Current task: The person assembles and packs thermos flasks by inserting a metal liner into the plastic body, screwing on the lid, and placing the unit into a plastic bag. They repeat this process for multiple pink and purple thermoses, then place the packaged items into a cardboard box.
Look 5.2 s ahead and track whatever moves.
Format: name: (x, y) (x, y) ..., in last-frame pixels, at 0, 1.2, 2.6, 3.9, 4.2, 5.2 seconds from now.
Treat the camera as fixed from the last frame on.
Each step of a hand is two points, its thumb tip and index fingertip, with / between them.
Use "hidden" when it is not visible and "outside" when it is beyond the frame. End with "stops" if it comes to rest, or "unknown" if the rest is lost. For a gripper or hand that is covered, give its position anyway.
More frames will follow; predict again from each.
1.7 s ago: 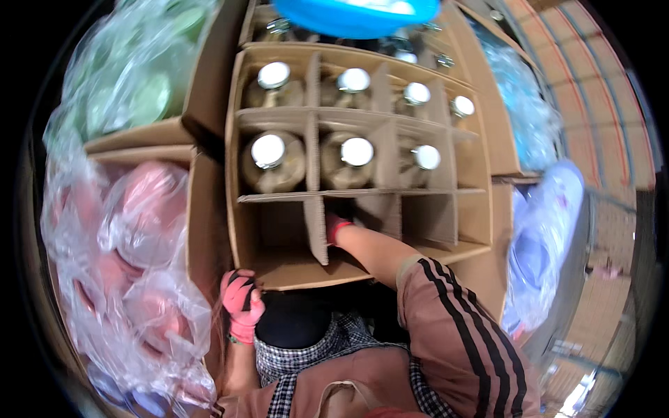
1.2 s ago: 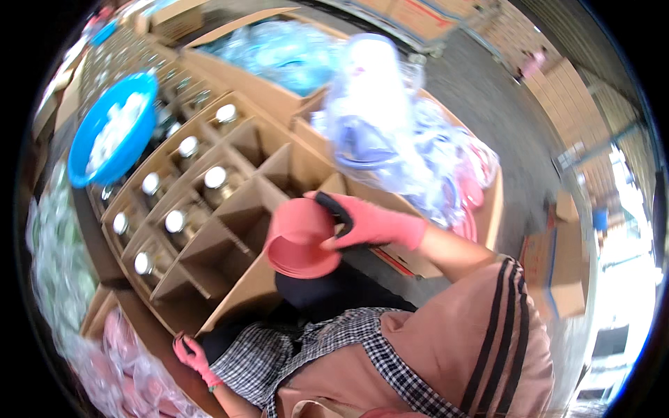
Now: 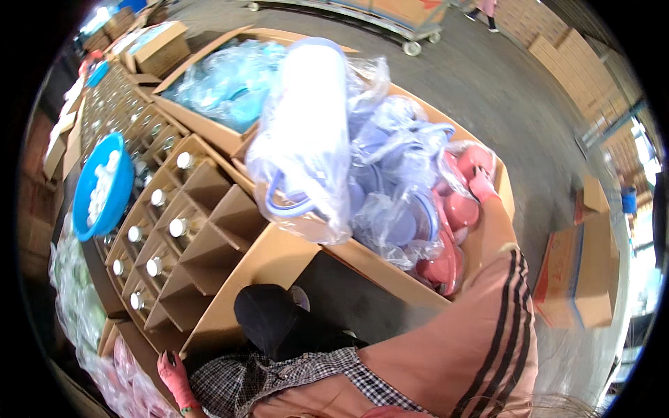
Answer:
pink cup lid: (476, 162) (460, 164) stops
purple thermos body: (308, 136) (101, 297) (206, 336) (252, 315) (269, 277) (237, 348)
purple cup lid: hidden (116, 355) (214, 391) (131, 319) stops
purple screw-on base cap: (316, 50) hidden hidden (232, 286) (233, 225) (192, 305)
clear plastic bag: (305, 157) (150, 369) (242, 380) (230, 329) (146, 357) (249, 382)
left hand: (171, 362)/(162, 360) (172, 404)/(100, 371) (193, 412)/(173, 390) (217, 376)/(188, 359) outside/(143, 417) (198, 399)/(181, 387)

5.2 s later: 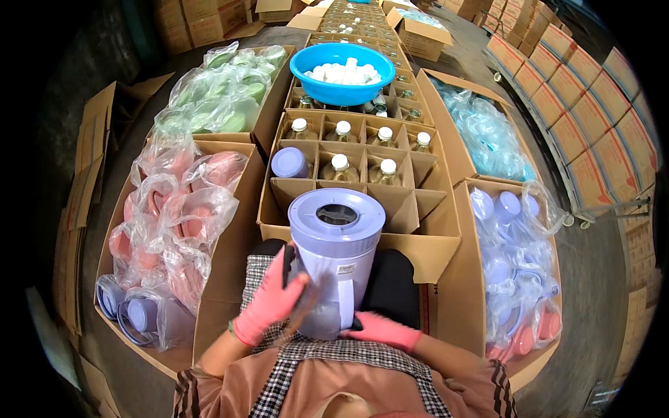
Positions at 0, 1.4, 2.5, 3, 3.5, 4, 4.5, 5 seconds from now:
purple thermos body: (334, 277) (351, 284) (339, 262) stops
purple screw-on base cap: (337, 217) (374, 219) (303, 160) (288, 161) (244, 178) (276, 195) (270, 204) (343, 209)
silver thermos liner: (387, 173) (387, 173) (387, 179) (401, 149) (342, 112) (358, 185) (345, 226) hidden
left hand: (299, 269)/(292, 246) (370, 290)/(366, 234) (292, 179)/(293, 175) (266, 177)/(280, 168) (298, 144)/(307, 137) (290, 175)/(310, 179) (277, 178)/(290, 170) (300, 207)/(311, 183)
right hand: (342, 332)/(343, 322) (426, 191)/(399, 191) (376, 178)/(389, 163) (407, 138)/(424, 123) (419, 188)/(422, 173) (392, 186)/(404, 162) (370, 177)/(362, 187) (391, 180)/(363, 186)

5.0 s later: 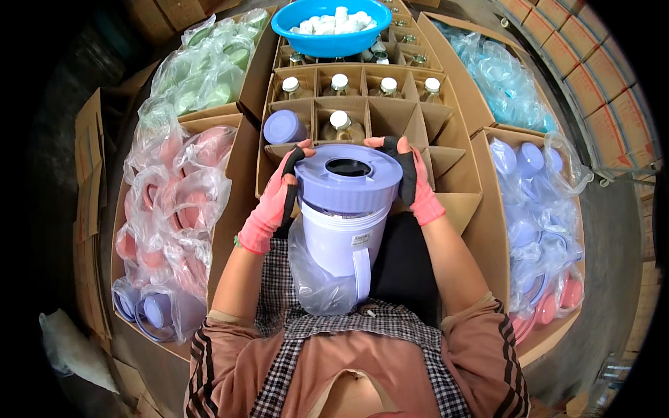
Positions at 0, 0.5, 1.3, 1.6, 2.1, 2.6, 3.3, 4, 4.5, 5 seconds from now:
purple thermos body: (341, 249) (339, 263) (339, 258) (343, 267) (345, 257) (341, 254) (335, 267) (332, 274) (334, 270) (340, 260)
purple screw-on base cap: (348, 175) (351, 191) (348, 187) (350, 187) (354, 185) (353, 185) (339, 199) (340, 211) (342, 207) (355, 202)
left hand: (295, 180)/(308, 148) (322, 243)/(317, 184) (315, 229)/(313, 187) (343, 252)/(348, 197) (340, 237)/(339, 200) (337, 226)/(327, 184) (343, 151)/(339, 158) (330, 162)/(333, 175) (290, 172)/(292, 162) (301, 175)/(303, 162)
right hand: (401, 136)/(370, 145) (381, 243)/(380, 191) (379, 231)/(373, 194) (385, 200)/(389, 147) (385, 231)/(386, 198) (388, 212)/(388, 177) (370, 154)/(365, 168) (344, 165)/(339, 175) (388, 217)/(388, 191) (414, 179)/(401, 174)

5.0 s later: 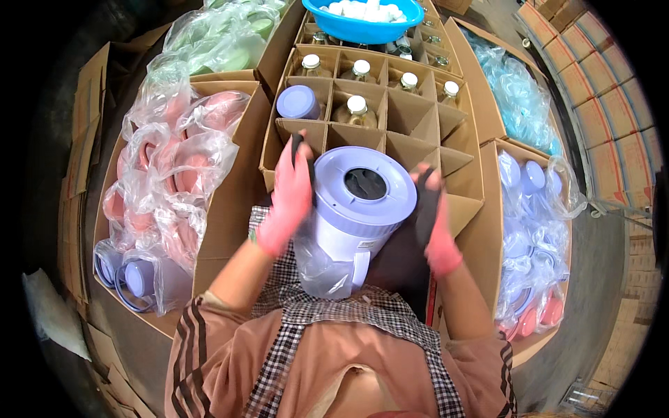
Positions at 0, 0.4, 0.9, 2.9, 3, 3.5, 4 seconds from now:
purple thermos body: (340, 246) (341, 248) (321, 256) (384, 245) (362, 245) (355, 297) (355, 297)
purple screw-on base cap: (365, 188) (379, 186) (375, 211) (446, 175) (401, 171) (417, 169) hidden
clear plastic bag: (322, 272) (322, 272) (322, 272) (171, 177) (133, 143) (316, 147) (344, 212)
left hand: (315, 152)/(317, 140) (344, 174)/(335, 151) (344, 164)/(360, 176) (80, 210)/(90, 199) (83, 215)/(78, 203) (296, 287)/(308, 294) (268, 186)/(266, 154)
right hand: (427, 174)/(413, 168) (429, 164)/(417, 163) (402, 214)/(386, 203) (407, 278)/(390, 276) (374, 286)/(363, 284) (401, 269)/(397, 217) (336, 289)/(350, 226)

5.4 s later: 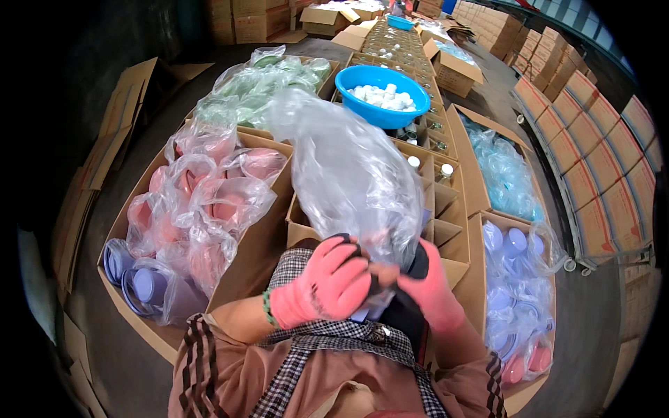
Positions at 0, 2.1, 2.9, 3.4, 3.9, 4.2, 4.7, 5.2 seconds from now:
purple thermos body: (387, 266) (425, 247) (348, 281) (355, 280) (363, 284) (361, 298) (374, 303) (327, 217)
purple cup lid: (323, 172) (323, 172) (323, 172) (329, 168) (366, 150) (383, 253) (401, 259) (382, 76)
purple screw-on base cap: hidden (520, 246) hidden hidden hidden hidden hidden (297, 276)
clear plastic bag: (355, 183) (460, 234) (377, 311) (384, 318) (388, 320) (376, 316) (390, 312) (380, 223)
left hand: (368, 288)/(372, 265) (324, 297)/(328, 306) (274, 252)/(288, 238) (337, 180)/(317, 153) (344, 175)/(354, 121) (372, 291)/(398, 239) (324, 308)/(314, 257) (226, 290)/(228, 272)
right hand: (388, 265)/(405, 236) (475, 233)/(481, 213) (369, 319)/(376, 302) (379, 328)/(387, 300) (380, 327)/(391, 299) (375, 323)/(383, 296) (389, 325)/(397, 301) (367, 272)/(363, 245)

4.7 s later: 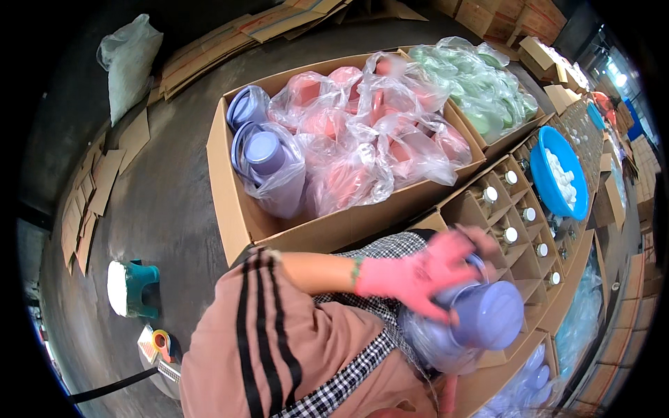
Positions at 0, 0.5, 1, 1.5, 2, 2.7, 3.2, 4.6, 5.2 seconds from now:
purple thermos body: (444, 329) (500, 244) (274, 156) (295, 202) (306, 190) (292, 204) stops
purple cup lid: (489, 315) (612, 191) (268, 58) (293, 174) (299, 182) (281, 199) stops
clear plastic bag: (437, 343) (513, 280) (296, 187) (307, 215) (319, 194) (313, 210) stops
bagged pink thermos: (348, 183) (348, 183) (348, 183) (348, 183) (348, 183) (348, 183) (353, 178) (458, 262) (436, 268)
left hand: (448, 314)/(479, 270) (373, 226)/(380, 210) (163, 129)/(199, 104) (272, 207)/(269, 200) (311, 193)/(308, 159) (275, 158)/(273, 145) (328, 180)/(328, 174) (398, 292)/(388, 173) (379, 263)/(394, 233)
right hand: (438, 355)/(457, 341) (487, 310)/(495, 285) (327, 175)/(319, 158) (323, 208)/(327, 188) (430, 278)/(440, 261) (437, 318)/(446, 312) (426, 316)/(434, 309) (419, 342)/(468, 310) (406, 350)/(457, 320)

